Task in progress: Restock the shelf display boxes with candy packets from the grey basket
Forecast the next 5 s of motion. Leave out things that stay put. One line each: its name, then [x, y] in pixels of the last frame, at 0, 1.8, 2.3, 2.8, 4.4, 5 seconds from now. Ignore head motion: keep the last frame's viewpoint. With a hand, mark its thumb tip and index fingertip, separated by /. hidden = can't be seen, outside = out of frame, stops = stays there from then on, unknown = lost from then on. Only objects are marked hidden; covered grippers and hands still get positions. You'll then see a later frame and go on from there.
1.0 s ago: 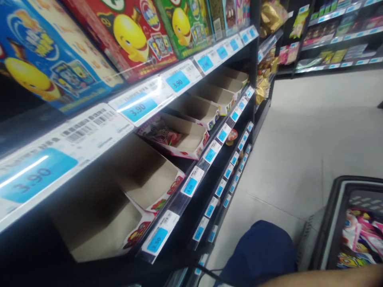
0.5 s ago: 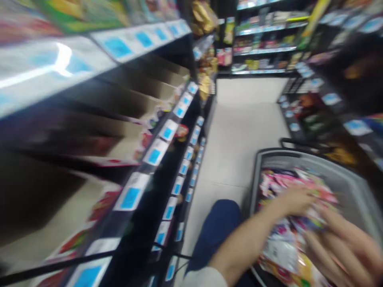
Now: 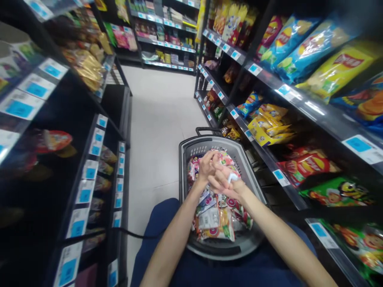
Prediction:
pink peach gummy packet: [224, 165] hidden hidden [221, 168] [219, 158] [211, 161]

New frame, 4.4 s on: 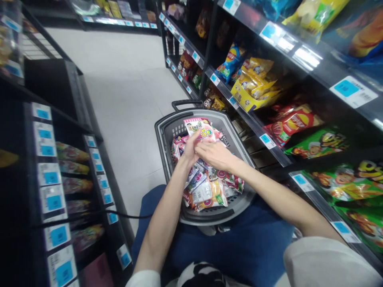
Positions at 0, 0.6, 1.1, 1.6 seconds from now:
pink peach gummy packet: [200, 132] [192, 137] [192, 136] [190, 132]
left hand: [200, 125]/[210, 132] [190, 125]/[198, 125] [190, 125]/[200, 121] [179, 124]/[191, 119]
right hand: [202, 154]/[199, 154] [199, 156]/[198, 156] [201, 151]/[210, 150] [204, 140]/[207, 147]

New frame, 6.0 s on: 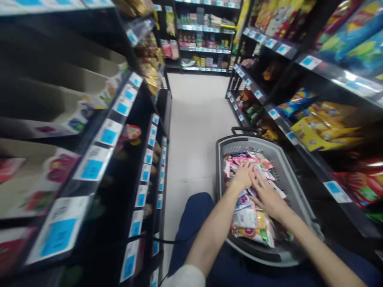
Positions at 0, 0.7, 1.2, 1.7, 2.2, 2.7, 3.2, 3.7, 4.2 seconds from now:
pink peach gummy packet: hidden [255, 170] [257, 163] [265, 159] [265, 159] [273, 155] [272, 156] [273, 158] [287, 167]
right hand: [250, 184]/[246, 169] [261, 177]/[262, 168] [265, 160]/[265, 157] [277, 151]/[278, 158] [280, 152]/[280, 157] [289, 151]/[289, 155] [289, 151]/[289, 155] [288, 153]/[289, 154] [300, 157]/[303, 163]

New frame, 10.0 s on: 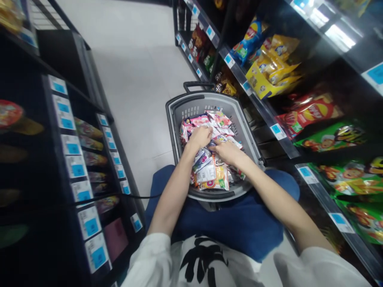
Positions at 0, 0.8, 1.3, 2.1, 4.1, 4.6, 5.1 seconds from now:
purple blueberry gummy packet: hidden [222, 120] [220, 114] [214, 117] hidden [204, 124] [202, 127]
left hand: [209, 133]/[211, 134] [218, 132]/[220, 125] [214, 124]/[217, 115] [194, 102]/[204, 107] unknown
right hand: [215, 150]/[210, 150] [236, 122]/[228, 124] [240, 122]/[233, 121] [226, 126]/[236, 122] unknown

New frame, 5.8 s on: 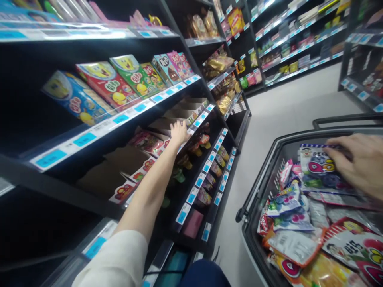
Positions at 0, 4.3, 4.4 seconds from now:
left hand: [191, 134]/[184, 122] [180, 110]/[179, 110] [197, 106]/[194, 108]
right hand: [324, 152]/[324, 145] [291, 173]/[293, 171] [293, 169]/[293, 167]

